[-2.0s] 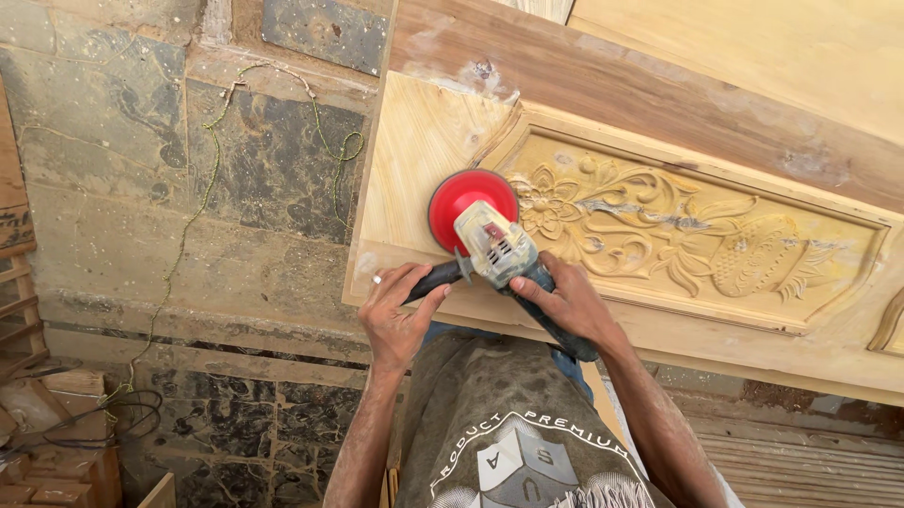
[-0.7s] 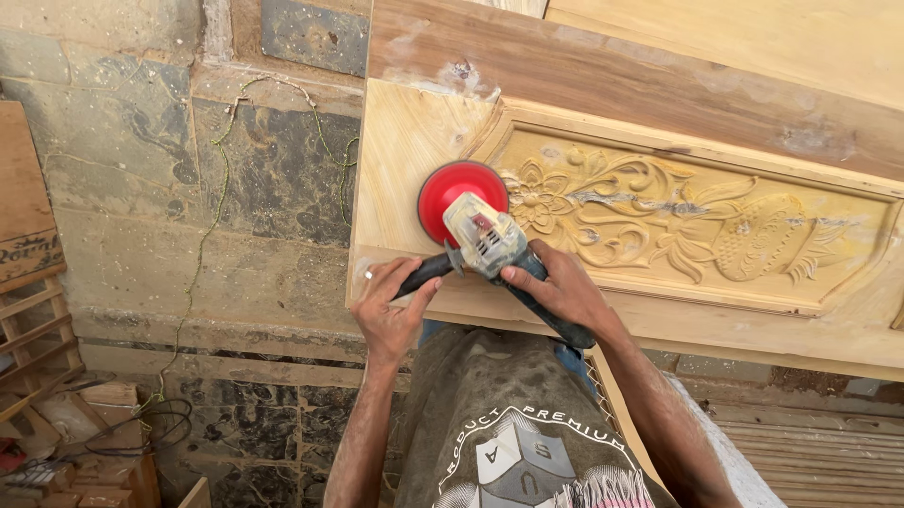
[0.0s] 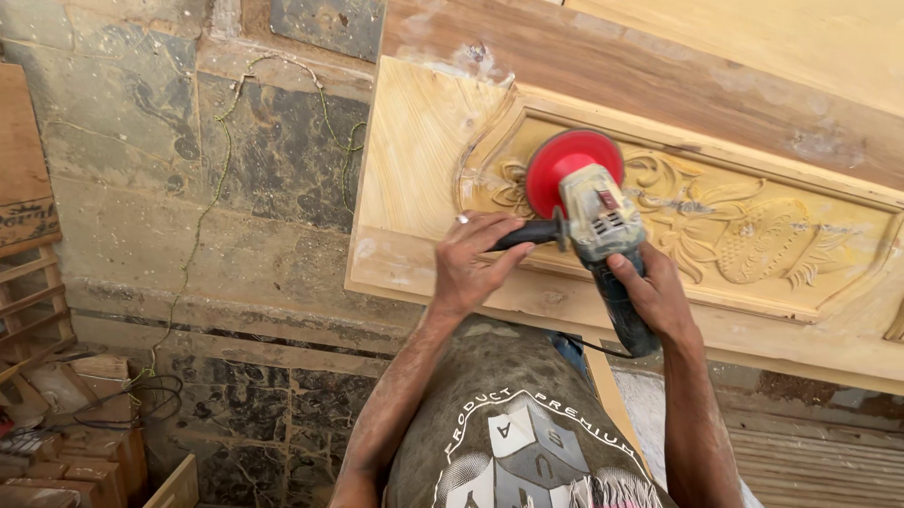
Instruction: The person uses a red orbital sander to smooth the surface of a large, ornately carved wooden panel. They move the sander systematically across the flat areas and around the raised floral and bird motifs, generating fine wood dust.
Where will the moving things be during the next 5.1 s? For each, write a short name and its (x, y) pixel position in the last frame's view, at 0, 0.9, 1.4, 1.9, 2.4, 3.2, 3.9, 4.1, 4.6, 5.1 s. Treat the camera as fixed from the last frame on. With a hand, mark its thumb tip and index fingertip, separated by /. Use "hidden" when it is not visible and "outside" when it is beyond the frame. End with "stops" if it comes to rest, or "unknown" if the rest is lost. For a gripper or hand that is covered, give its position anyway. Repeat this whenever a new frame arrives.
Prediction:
power sander with red disc: (600, 226) (579, 285) (551, 294) (603, 306) (628, 318) (619, 320) (790, 351) (843, 361) (869, 354) (898, 344)
left hand: (528, 248)/(518, 221) (532, 322)/(521, 294) (509, 327)/(499, 303) (558, 335)/(551, 312) (578, 346)/(581, 325) (561, 348)/(561, 318) (731, 358)/(745, 344) (791, 373)/(805, 362) (824, 357)/(835, 343) (849, 346)/(853, 331)
right hand: (609, 252)/(607, 249) (597, 314)/(604, 295) (565, 327)/(568, 307) (612, 339)/(614, 318) (605, 359)/(634, 329) (615, 365)/(653, 325) (775, 392)/(806, 367) (830, 398)/(853, 372) (870, 400)/(881, 373) (892, 390)/outside

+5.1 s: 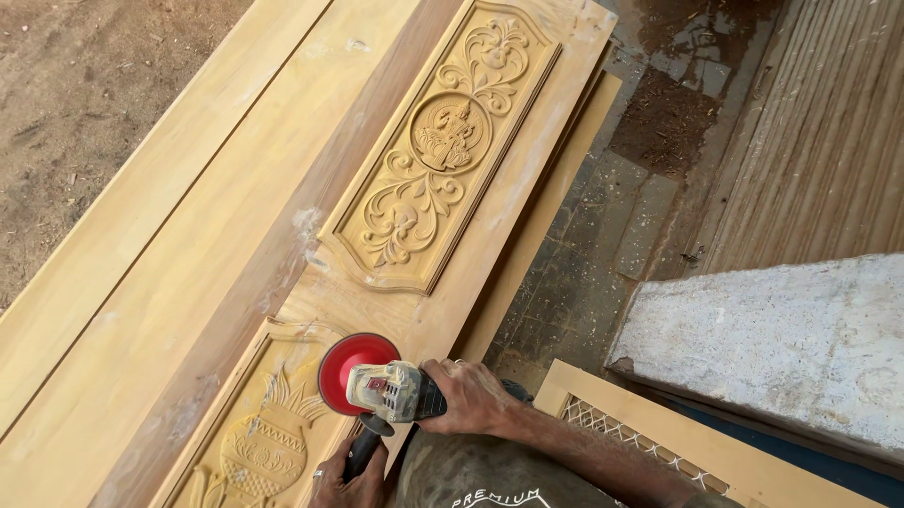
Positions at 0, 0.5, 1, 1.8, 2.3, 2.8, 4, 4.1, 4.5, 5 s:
power sander with red disc: (388, 389) (441, 340) (527, 189) outside (560, 2) outside (490, 416) (511, 488) outside outside
left hand: (380, 446)/(370, 436) (433, 394)/(410, 387) (518, 238)/(498, 229) (547, 12)/(530, 5) (546, 18)/(527, 13) (578, 11)/(556, 3) (608, 385)/(583, 354) (622, 439)/(591, 401) outside outside
right hand: (421, 420)/(425, 363) (481, 366)/(473, 312) (573, 205)/(562, 198) (588, 9)/(589, 31) (584, 8)/(589, 31) (618, 36)/(609, 39) (553, 411)/(524, 421) (567, 469)/(543, 478) outside outside

